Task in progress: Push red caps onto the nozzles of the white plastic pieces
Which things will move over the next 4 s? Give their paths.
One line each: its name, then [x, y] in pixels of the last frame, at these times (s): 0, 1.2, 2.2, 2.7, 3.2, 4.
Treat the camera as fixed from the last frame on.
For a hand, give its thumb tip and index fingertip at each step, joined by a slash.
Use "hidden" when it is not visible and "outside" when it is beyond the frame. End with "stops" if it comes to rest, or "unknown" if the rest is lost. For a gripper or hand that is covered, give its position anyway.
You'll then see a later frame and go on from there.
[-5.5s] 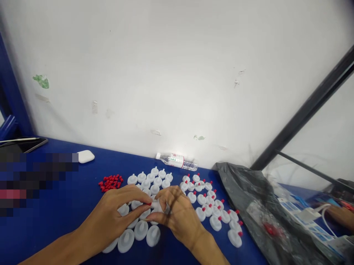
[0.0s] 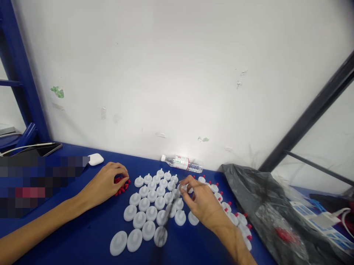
white plastic nozzle piece: [184, 188] [159, 213] [156, 212] [142, 236] [156, 215] [190, 195]
small red cap: hidden [151, 210] [150, 223] [139, 250] [157, 222] [192, 189]
left hand: [127, 174]/[126, 179] [139, 214]/[153, 209] [143, 220]/[151, 228] unknown
right hand: [182, 188]/[179, 189] [155, 209]/[148, 209] [155, 215]/[143, 216] [142, 244]/[131, 243] [157, 218]/[148, 219] [193, 190]/[189, 193]

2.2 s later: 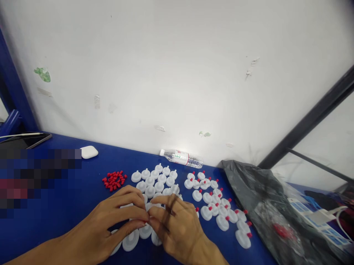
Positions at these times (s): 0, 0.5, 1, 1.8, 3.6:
white plastic nozzle piece: [153, 210] [138, 235] [153, 214] [188, 191] hidden
small red cap: [147, 222] [134, 250] [155, 221] [191, 186] hidden
right hand: [152, 213]/[139, 214] [137, 244]/[126, 242] [155, 217]/[144, 218] [191, 186]/[188, 189] [162, 198]/[166, 199]

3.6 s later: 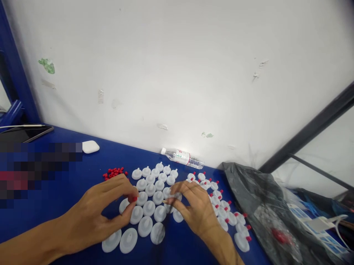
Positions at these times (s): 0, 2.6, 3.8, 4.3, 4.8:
white plastic nozzle piece: [173, 197] [179, 182] [186, 201] hidden hidden
small red cap: [134, 199] [181, 179] hidden hidden hidden
left hand: [130, 195]/[135, 201] [126, 180]/[133, 173] unknown
right hand: [163, 196]/[167, 198] [176, 189]/[171, 175] [186, 193]/[183, 196] [177, 192]/[170, 187] [180, 187]/[167, 188]

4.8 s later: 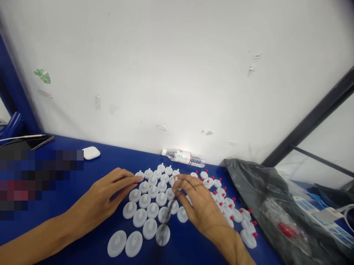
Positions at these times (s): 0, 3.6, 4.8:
white plastic nozzle piece: [178, 185] [143, 231] hidden
right hand: [182, 187]/[169, 190] [140, 229]/[143, 243] [185, 219]/[180, 213]

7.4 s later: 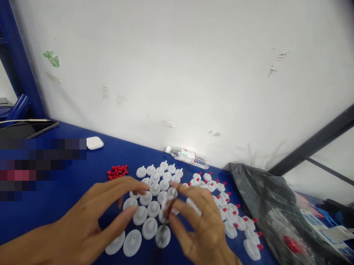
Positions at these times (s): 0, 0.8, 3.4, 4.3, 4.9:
white plastic nozzle piece: [168, 205] [184, 196] stops
white plastic nozzle piece: [174, 208] [174, 208] [151, 230] [164, 209] [179, 204]
small red cap: [168, 214] [185, 189] [186, 194] stops
small red cap: hidden hidden [143, 256] [165, 216] [182, 200]
left hand: [128, 206]/[143, 189] [126, 174]/[130, 173] [128, 253]/[143, 205] [131, 210]/[145, 192] [118, 168]/[135, 170]
right hand: [177, 206]/[165, 208] [186, 191]/[183, 194] [138, 241]/[137, 245] [169, 206]/[163, 213] [181, 198]/[180, 203]

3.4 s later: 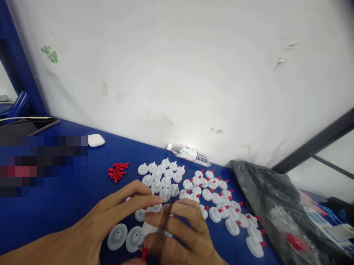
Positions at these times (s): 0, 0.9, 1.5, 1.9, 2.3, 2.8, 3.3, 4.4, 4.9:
white plastic nozzle piece: [153, 227] [166, 206] [181, 201] [179, 207] stops
white plastic nozzle piece: [181, 171] [181, 171] [181, 171] [181, 171] [181, 171] [181, 170] [178, 178] [150, 219] [142, 233]
small red cap: [145, 252] [168, 213] [184, 197] [183, 203] stops
small red cap: hidden hidden hidden hidden hidden hidden [145, 181] [143, 232] [136, 252]
left hand: [131, 248]/[145, 202] [133, 207]/[146, 189] [120, 165]/[137, 167] [121, 167]/[125, 171] [124, 169]/[127, 174] [131, 172]/[143, 171] [141, 181]/[143, 183] [135, 226]/[146, 190] unknown
right hand: [140, 238]/[139, 241] [171, 203]/[165, 210] [183, 195]/[182, 200] [181, 192]/[179, 194] [184, 178]/[177, 169] [186, 176]/[179, 168] [183, 184]/[176, 182] [156, 225]/[144, 240] [146, 244]/[131, 240]

